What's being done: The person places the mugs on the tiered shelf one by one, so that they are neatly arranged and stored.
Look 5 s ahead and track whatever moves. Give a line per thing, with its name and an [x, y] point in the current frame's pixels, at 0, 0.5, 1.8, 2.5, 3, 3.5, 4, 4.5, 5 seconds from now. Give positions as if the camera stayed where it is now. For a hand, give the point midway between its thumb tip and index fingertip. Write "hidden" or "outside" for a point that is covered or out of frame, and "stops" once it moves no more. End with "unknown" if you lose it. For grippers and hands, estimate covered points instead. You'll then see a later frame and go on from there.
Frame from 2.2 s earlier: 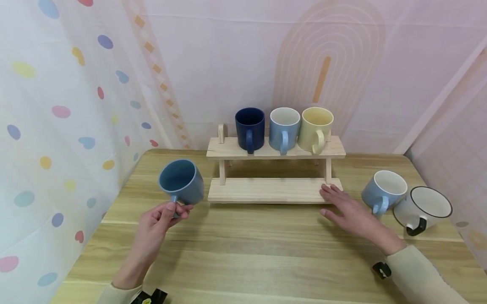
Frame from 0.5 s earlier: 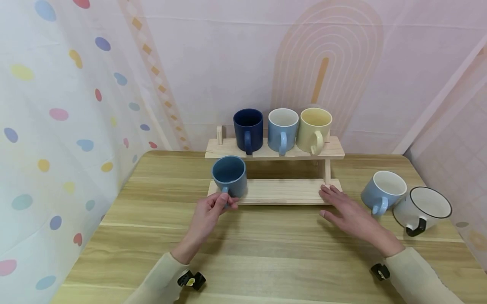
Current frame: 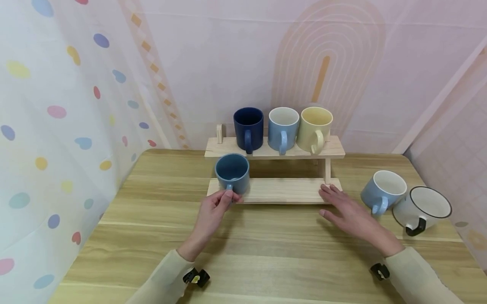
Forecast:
light blue mug with white interior: [384, 190] [384, 190] [384, 190] [384, 190] [384, 190] [386, 191] [386, 191] [384, 188] [363, 188]
left hand: [224, 195] [210, 196] [205, 195] stops

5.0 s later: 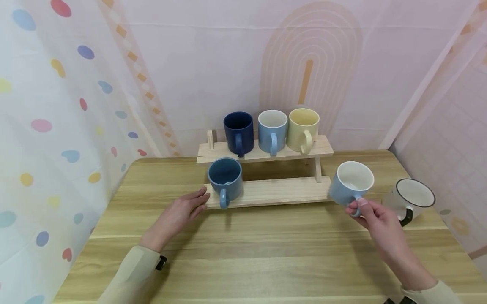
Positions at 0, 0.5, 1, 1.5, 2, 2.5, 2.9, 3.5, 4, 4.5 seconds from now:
light blue mug with white interior: [352, 183] [329, 183] [304, 182] [284, 181] [269, 181] [263, 177] [260, 177] stops
right hand: [340, 203] [322, 205] [297, 204] [276, 203] [262, 200] [253, 195] [248, 194] [245, 193] [243, 193] [257, 192]

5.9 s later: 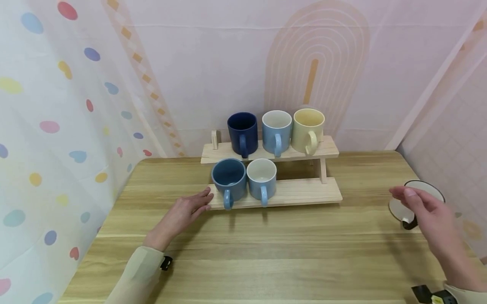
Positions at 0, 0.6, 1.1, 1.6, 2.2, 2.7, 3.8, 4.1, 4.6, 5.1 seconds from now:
white mug with black rim and handle: [414, 201] [414, 201] [414, 201] [414, 201] [416, 201] [415, 197] [393, 185] [382, 182] [363, 179] [340, 177]
right hand: [383, 190] [419, 210] [417, 217] [403, 213] [394, 211] [395, 209] [376, 205] [367, 203] [350, 200] [331, 200]

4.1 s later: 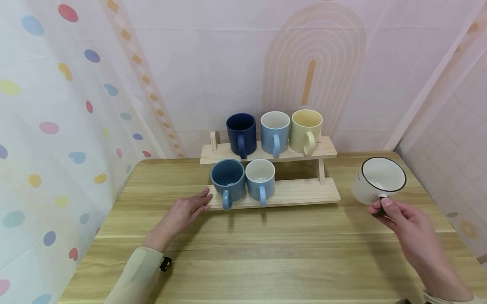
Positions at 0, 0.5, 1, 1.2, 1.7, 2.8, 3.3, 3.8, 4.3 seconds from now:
white mug with black rim and handle: [378, 182] [360, 178] [339, 176] [331, 176] [314, 176] [293, 178] stops
right hand: [364, 203] [347, 199] [328, 199] [321, 199] [305, 198] [283, 196] [281, 194] stops

